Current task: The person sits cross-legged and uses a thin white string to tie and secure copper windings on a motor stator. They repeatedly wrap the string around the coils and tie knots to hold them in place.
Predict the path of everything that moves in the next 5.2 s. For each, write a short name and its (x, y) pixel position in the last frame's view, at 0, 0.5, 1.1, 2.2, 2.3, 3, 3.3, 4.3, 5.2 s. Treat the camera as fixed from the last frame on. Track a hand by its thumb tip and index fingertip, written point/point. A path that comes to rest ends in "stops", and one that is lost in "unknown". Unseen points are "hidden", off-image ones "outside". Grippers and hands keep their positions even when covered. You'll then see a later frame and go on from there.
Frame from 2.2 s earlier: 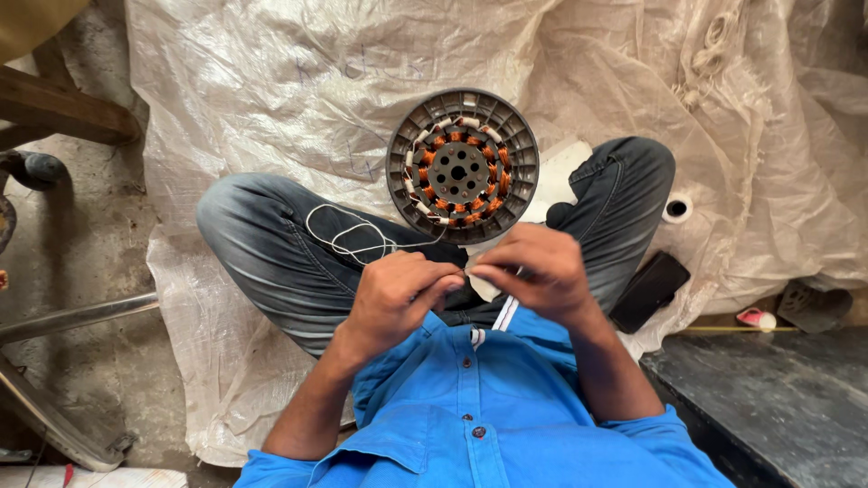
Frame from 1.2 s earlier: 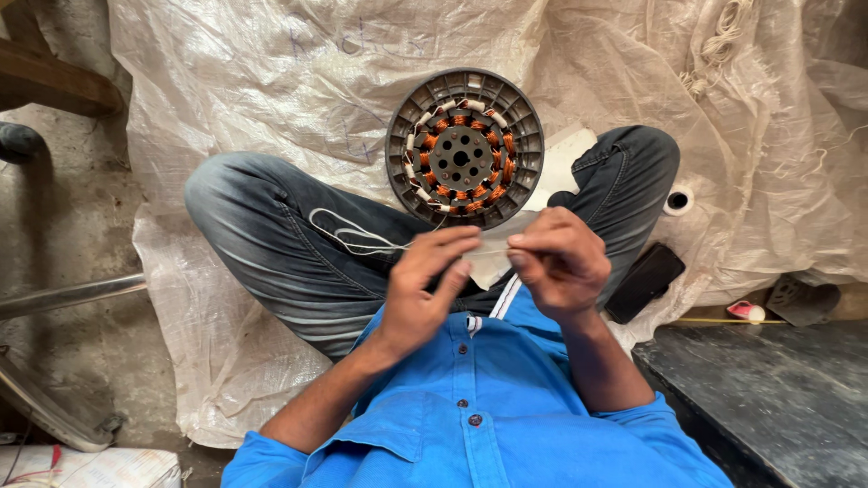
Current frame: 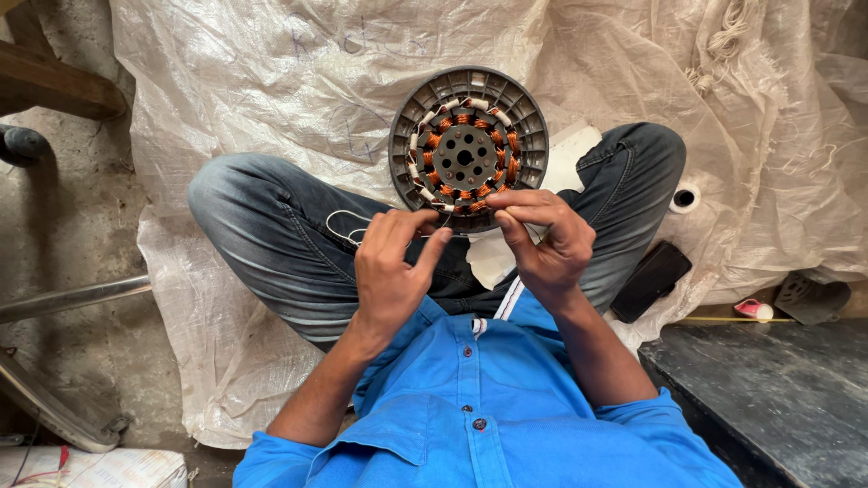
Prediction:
thin white string: (345, 228) (344, 228) (344, 224) (345, 222) (345, 223) (367, 231) (438, 241) (566, 218) (524, 256)
short thin copper wire: (468, 210) (472, 205) (468, 196) (458, 192) (459, 193) (465, 223) hidden hidden hidden
left hand: (444, 233)/(432, 218) (452, 230)/(446, 226) (447, 224)/(438, 224) (452, 221)/(444, 211) (449, 218)/(447, 207) (459, 250)/(457, 237) (483, 323)/(489, 301) (440, 258)/(453, 258) (445, 255)/(453, 248)
right hand: (497, 215)/(510, 213) (487, 203)/(503, 201) (488, 191)/(495, 189) (470, 169)/(476, 167) (469, 169)/(475, 167) (441, 307)/(439, 280) (457, 305)/(446, 281) (802, 197)/(853, 191) (664, 365)/(662, 352)

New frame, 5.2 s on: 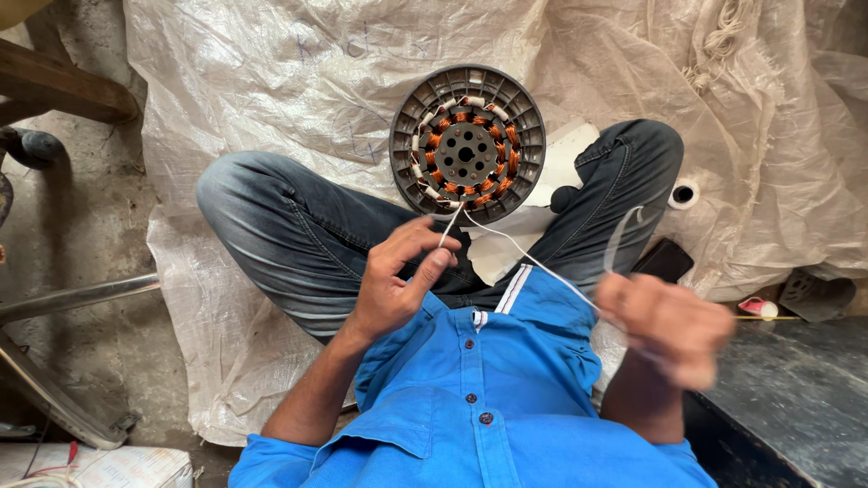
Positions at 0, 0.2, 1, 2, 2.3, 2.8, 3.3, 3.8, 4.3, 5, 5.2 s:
thin white string: (522, 253) (472, 225) (500, 177) (476, 136) (477, 136) (480, 156) (491, 323) (479, 306) (488, 304) (463, 272) (472, 273)
left hand: (445, 254)/(452, 247) (441, 249)/(460, 241) (461, 218)/(460, 194) (459, 218)/(459, 205) (454, 217)/(465, 202) (455, 221)/(462, 203) (449, 223)/(456, 206) (451, 220)/(458, 203) (458, 218)/(456, 204) (449, 212)/(451, 197) (460, 255)/(463, 238)
right hand: (662, 360)/(659, 348) (494, 267)/(500, 248) (476, 234)/(486, 229) (465, 182)/(476, 177) (468, 182)/(477, 174) (462, 233)/(472, 221) (519, 374)/(525, 349) (457, 267)/(466, 263) (494, 253)/(486, 258) (467, 285)/(471, 279) (477, 292)/(482, 288)

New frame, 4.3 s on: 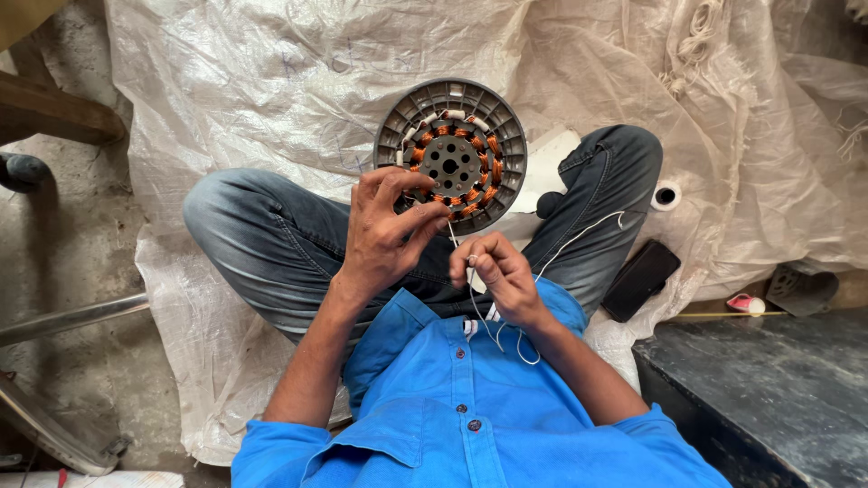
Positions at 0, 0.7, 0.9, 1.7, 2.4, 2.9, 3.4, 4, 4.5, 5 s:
thin white string: (477, 309) (452, 278) (460, 278) (448, 268) (437, 290) (355, 254) (311, 247) (319, 251) (308, 243) (305, 236)
short thin copper wire: hidden hidden hidden hidden hidden (491, 272) (452, 290) (500, 271) (456, 273) (447, 258)
left hand: (445, 224)/(442, 211) (436, 219)/(437, 204) (448, 261)/(450, 245) (386, 284)/(384, 289) (407, 296)/(409, 294) (331, 213)/(296, 185) (434, 300)/(434, 285) (483, 309)/(474, 288) (455, 284)/(447, 261) (422, 251)/(434, 270)
right hand: (482, 258)/(475, 263) (456, 291)/(460, 285) (466, 298)/(471, 293) (595, 232)/(600, 216) (480, 286)/(488, 273) (494, 285)/(496, 270) (492, 289)/(493, 276) (496, 250)/(481, 238) (461, 285)/(451, 275) (469, 268)/(466, 251)

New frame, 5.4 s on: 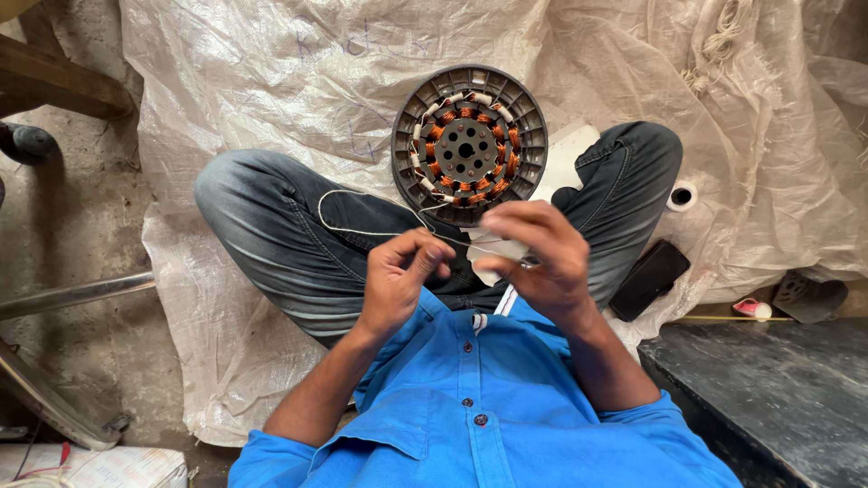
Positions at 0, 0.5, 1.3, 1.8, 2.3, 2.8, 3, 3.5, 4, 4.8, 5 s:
thin white string: (325, 221) (327, 221) (325, 219) (325, 219) (325, 219) (324, 218) (327, 220) (365, 230) (379, 230) (495, 229) (563, 226)
short thin copper wire: (465, 244) (484, 247) (466, 192) (458, 192) (456, 194) (453, 199) (450, 226) hidden hidden hidden hidden
left hand: (438, 248)/(449, 256) (468, 257)/(471, 255) (449, 229)/(443, 219) (447, 224)/(439, 212) (455, 212)/(448, 202) (448, 216)/(442, 210) (445, 247)/(439, 241) (435, 268)/(440, 261) (460, 272)/(471, 267) (427, 245)/(447, 249) (413, 236)/(434, 240)
right hand: (479, 262)/(490, 235) (494, 248)/(512, 241) (485, 184)/(495, 187) (470, 175)/(473, 175) (461, 182)/(469, 176) (463, 186)/(469, 172) (475, 200)/(481, 180) (437, 315)/(437, 302) (444, 355)/(435, 352) (647, 289)/(626, 274) (834, 234)/(820, 207)

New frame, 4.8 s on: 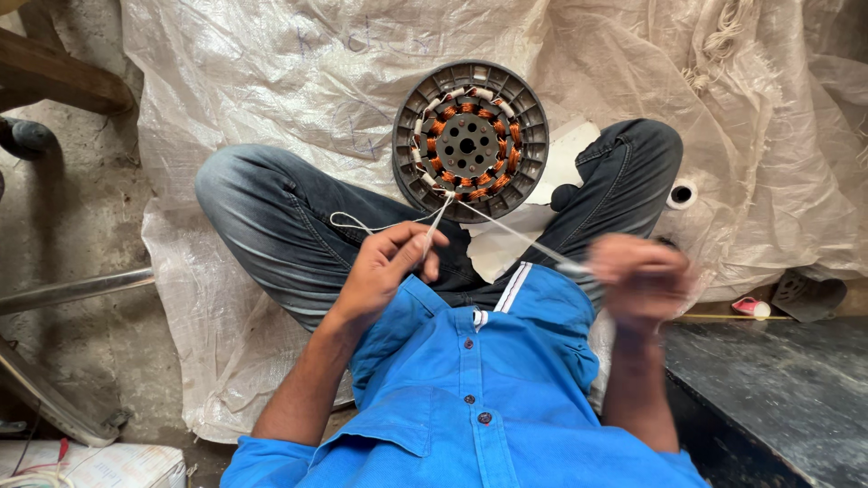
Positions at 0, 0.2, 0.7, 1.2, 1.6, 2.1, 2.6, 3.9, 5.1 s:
thin white string: (495, 224) (563, 220) (473, 218) (538, 203) (584, 207) (596, 198) (565, 201) (578, 198) (480, 188)
left hand: (427, 240)/(447, 244) (414, 231)/(434, 235) (445, 248)/(457, 250) (432, 240)/(452, 235) (444, 230)/(465, 225) (467, 185)/(475, 164) (446, 192)/(450, 182) (461, 209)/(464, 194) (446, 208)/(464, 189)
right hand: (648, 283)/(626, 268) (833, 227)/(819, 200) (473, 236)/(484, 226) (730, 218)/(722, 219) (470, 216)/(462, 195) (461, 225)/(461, 217) (467, 224)/(478, 218) (476, 182)/(484, 180) (468, 241)/(474, 234)

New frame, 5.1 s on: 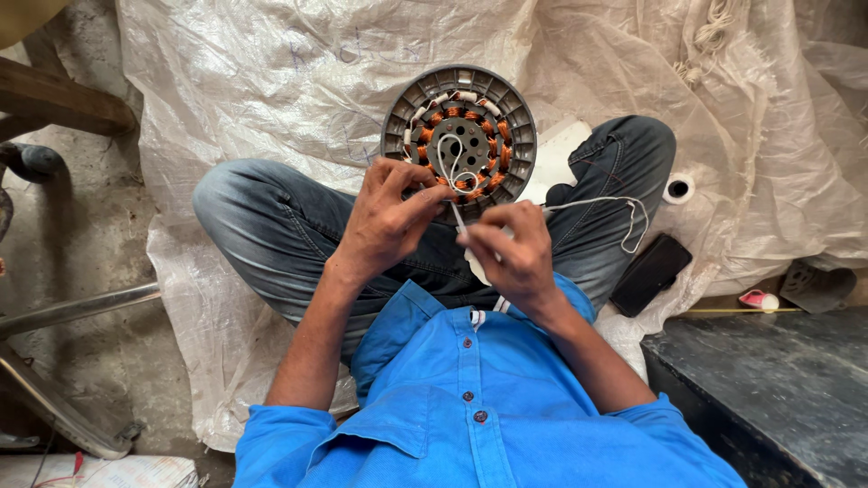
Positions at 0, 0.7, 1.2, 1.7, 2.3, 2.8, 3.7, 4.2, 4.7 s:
thin white string: (468, 190) (590, 276) (594, 273) (591, 279) (551, 340) (554, 338) (535, 319) stops
short thin copper wire: hidden hidden hidden hidden hidden (468, 248) (460, 190) stops
left hand: (436, 211)/(452, 191) (439, 206)/(450, 188) (443, 206)/(451, 189) (445, 205)/(450, 190) (475, 290)/(496, 277) (473, 261)/(466, 248) (439, 227)/(438, 222) stops
right hand: (459, 243)/(465, 236) (446, 224)/(458, 215) (500, 246)/(484, 263) (449, 280)/(454, 284) (580, 168)/(589, 161) (479, 255)/(476, 240) (479, 188)/(488, 188) (475, 190)/(481, 190) (476, 175)/(479, 175)

